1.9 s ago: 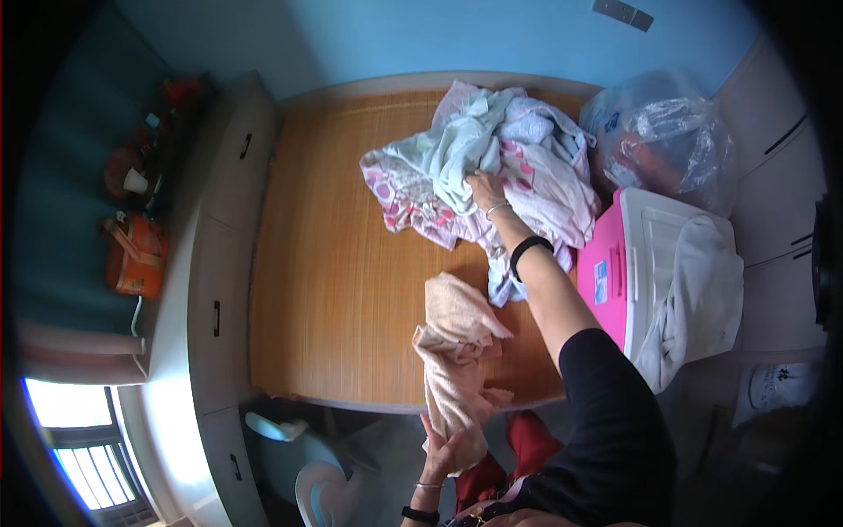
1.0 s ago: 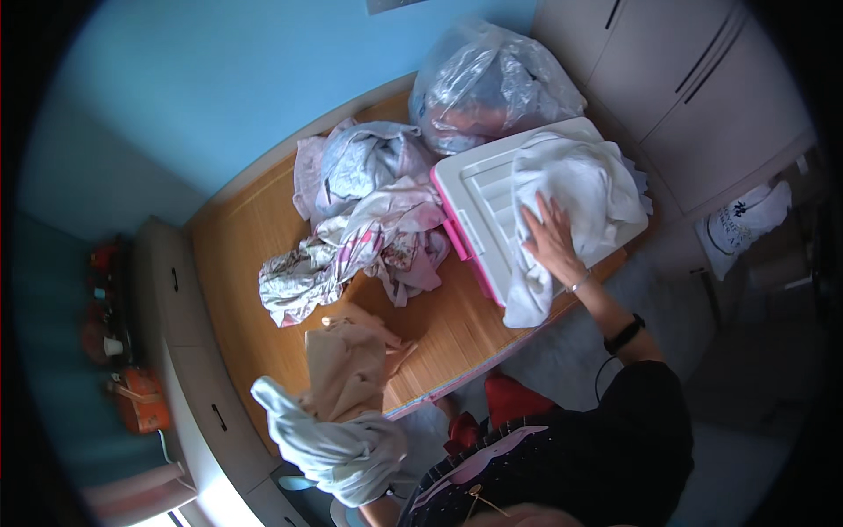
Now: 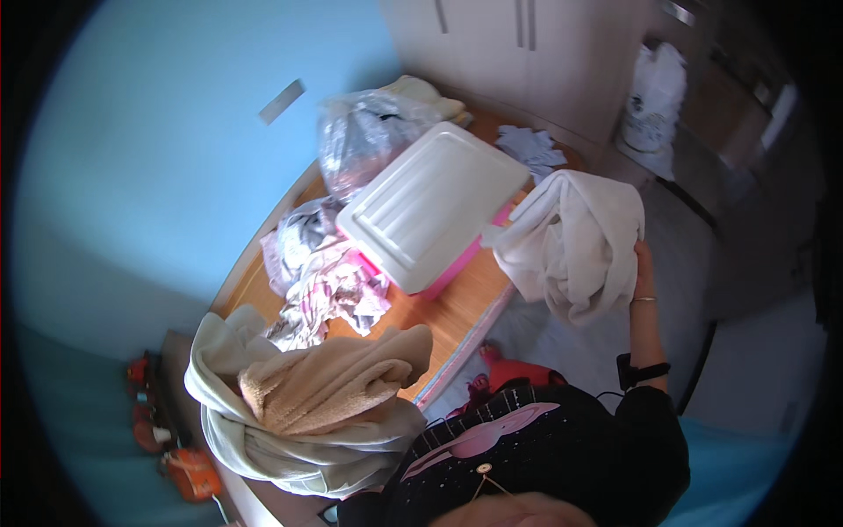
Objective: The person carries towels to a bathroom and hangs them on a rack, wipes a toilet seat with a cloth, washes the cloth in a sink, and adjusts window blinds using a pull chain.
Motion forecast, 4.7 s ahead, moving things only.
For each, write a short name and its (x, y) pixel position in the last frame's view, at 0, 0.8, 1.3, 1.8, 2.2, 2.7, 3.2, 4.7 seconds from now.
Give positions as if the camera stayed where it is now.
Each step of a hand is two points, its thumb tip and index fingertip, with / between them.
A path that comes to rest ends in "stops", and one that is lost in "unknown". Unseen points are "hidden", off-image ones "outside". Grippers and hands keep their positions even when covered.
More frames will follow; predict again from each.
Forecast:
peach towel: (329, 382) hidden hidden (751, 125) (754, 106) (770, 105) (781, 122) hidden
pale green towel: (290, 441) (633, 207) (695, 144) (735, 98) (739, 83) (747, 75) (772, 285) (772, 285)
white bath towel: (573, 244) (762, 207) (766, 154) (780, 151) (770, 125) (770, 101) (776, 112) hidden
left hand: (290, 382)/(294, 362) (656, 173)/(649, 168) (700, 119)/(695, 120) (739, 80)/(737, 79) (753, 79)/(751, 78) (747, 41)/(750, 41) (776, 115)/(781, 117) unknown
right hand: (628, 239)/(618, 219) (733, 262)/(731, 241) (772, 200)/(771, 195) (785, 167)/(784, 162) (761, 122)/(756, 120) (777, 116)/(775, 114) (786, 129)/(785, 129) unknown

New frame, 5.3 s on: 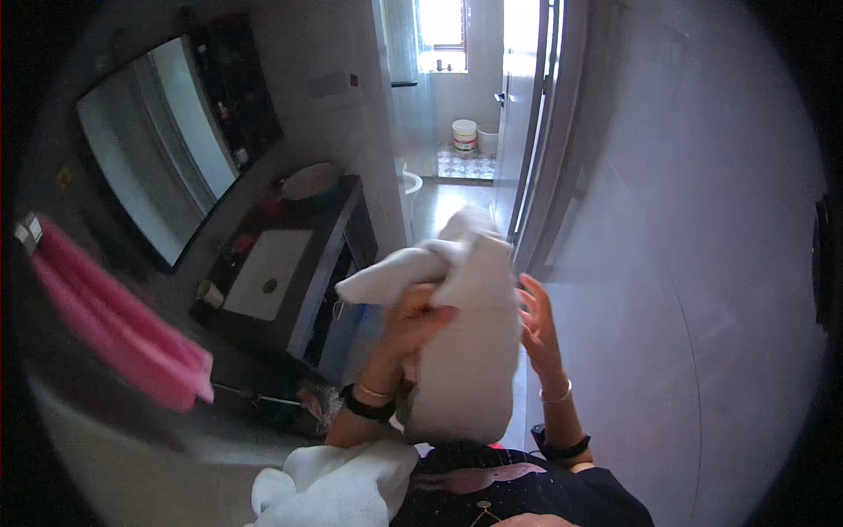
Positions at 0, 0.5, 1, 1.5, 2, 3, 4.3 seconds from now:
peach towel: (410, 369) (490, 208) (468, 139) (454, 110) (459, 87) (479, 71) (472, 70)
white bath towel: (461, 329) (521, 221) (493, 129) (466, 95) (468, 78) (489, 66) (474, 70)
gray bathroom door: (519, 119) (519, 119) (519, 119) (519, 119) (551, 101) (551, 96) (460, 73)
left hand: (441, 318)/(446, 294) (530, 176)/(538, 167) (478, 101)/(484, 100) (458, 84)/(462, 85) (460, 70)/(463, 70) (492, 59)/(497, 59) (485, 61)/(490, 61)
right hand: (510, 331)/(525, 283) (564, 228)/(564, 228) (527, 134)/(529, 131) (507, 119)/(509, 119) (503, 122)/(511, 117) (484, 133)/(490, 129) (470, 95)/(477, 95)

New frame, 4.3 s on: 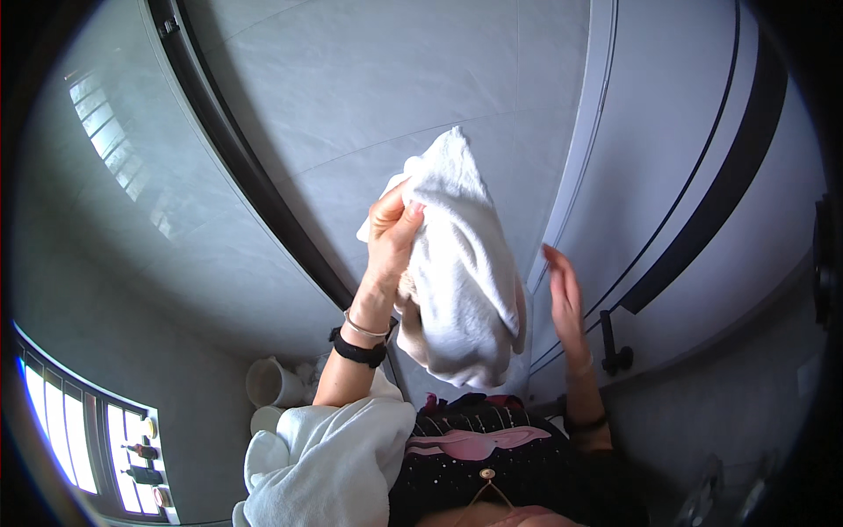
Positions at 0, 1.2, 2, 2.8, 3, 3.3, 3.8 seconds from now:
peach towel: (406, 300) (360, 304) (369, 282) (360, 214) (351, 217) (370, 213) (357, 212)
white bath towel: (458, 263) (468, 185) (442, 215) (431, 172) (438, 151) (493, 100) (481, 74)
gray bathroom door: (665, 198) (700, 141) stops
left hand: (416, 207)/(425, 185) (263, 218)/(267, 209) (339, 171)/(343, 168) (290, 109)/(294, 105) (293, 108)/(293, 100) (348, 105)/(331, 99) (320, 96)/(322, 103)
right hand: (549, 277)/(554, 250) (669, 57)/(670, 51) (449, 128)/(440, 128) (536, 181)/(528, 171) (541, 76)/(535, 76) outside outside

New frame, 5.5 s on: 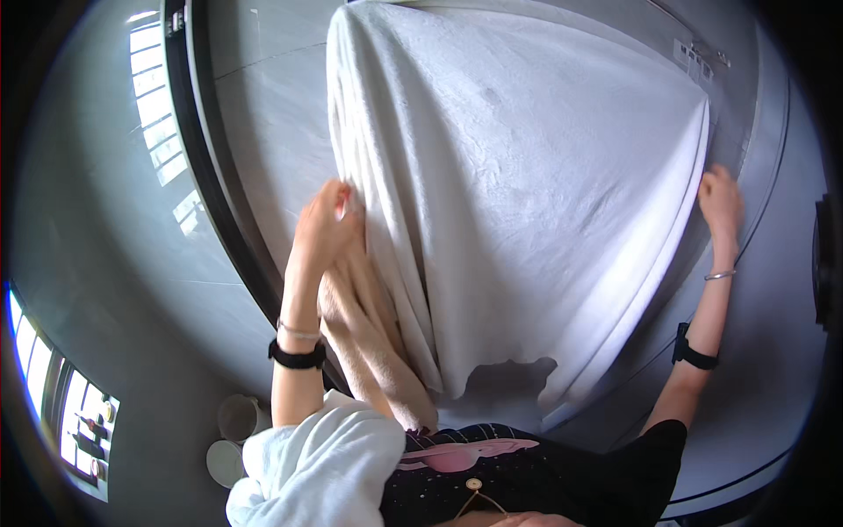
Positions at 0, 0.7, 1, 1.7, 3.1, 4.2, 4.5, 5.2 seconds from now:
peach towel: (366, 336) (364, 290) (410, 274) (541, 202) (515, 212) (563, 179) (556, 177) (575, 178)
left hand: (348, 206)/(346, 193) (203, 246)/(296, 165) (254, 153)/(321, 127) (460, 131)/(471, 128) (468, 23)/(479, 26) outside outside (549, 252)/(554, 210)
right hand: (707, 179)/(710, 181) (424, 314)/(399, 261) (454, 307)/(436, 269) (566, 40)/(560, 46) outside outside outside outside

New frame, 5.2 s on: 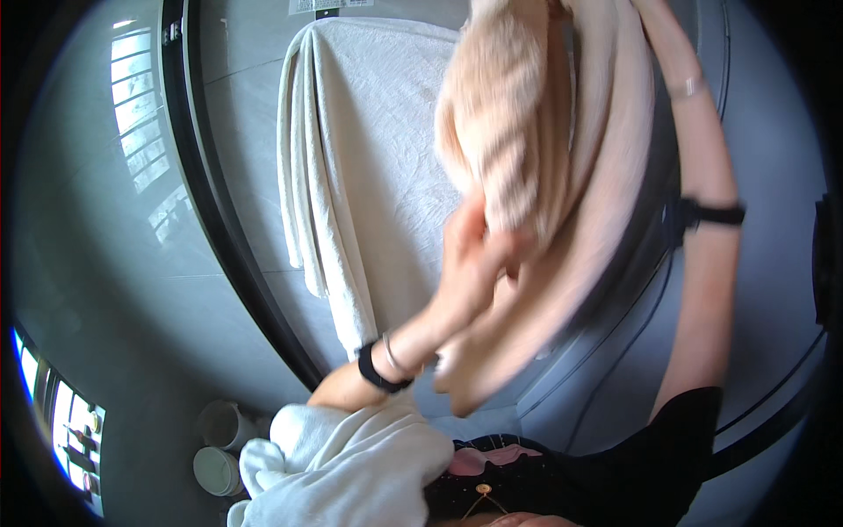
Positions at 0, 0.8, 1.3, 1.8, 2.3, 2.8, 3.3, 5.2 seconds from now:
peach towel: (540, 165) (476, 230) (476, 230) (476, 230) (476, 230) (476, 230) hidden hidden
gray bathroom door: (764, 290) (764, 290) (764, 290) (764, 290) (672, 502) (746, 405) (476, 228) hidden
left hand: (522, 231)/(524, 192) (514, 401)/(513, 370) outside/(579, 509) unknown
right hand: outside (582, 336)/(599, 300) unknown

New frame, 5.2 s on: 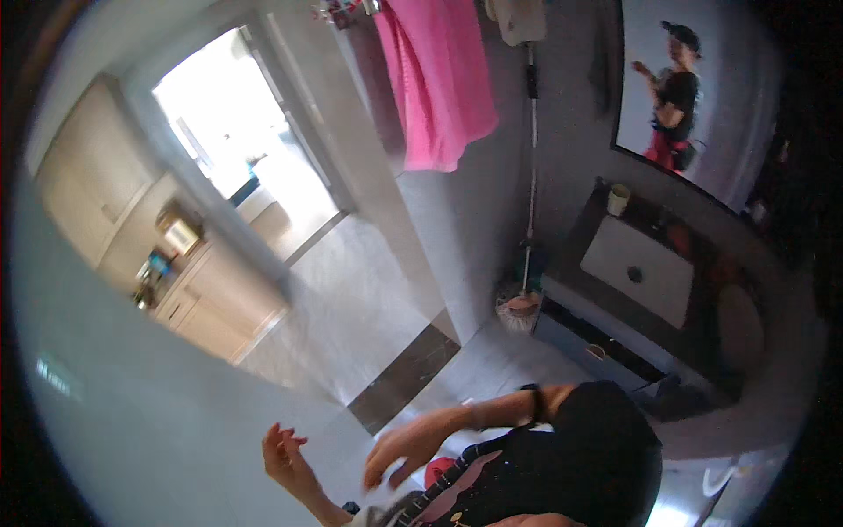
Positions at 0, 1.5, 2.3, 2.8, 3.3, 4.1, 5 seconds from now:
pale green towel: (382, 514) (351, 142) (422, 89) (441, 66) (425, 64) (418, 54) (446, 40)
left hand: (294, 436)/(290, 425) (320, 169)/(331, 174) (400, 83)/(412, 82) (428, 86)/(432, 85) (425, 87)/(416, 87) (402, 61)/(407, 62) (449, 42)/(448, 42)
right hand: (407, 481)/(379, 482) (365, 137)/(364, 136) (454, 94)/(461, 94) (443, 60)/(442, 61) (428, 53)/(424, 55) (433, 46)/(434, 49) (449, 36)/(451, 36)

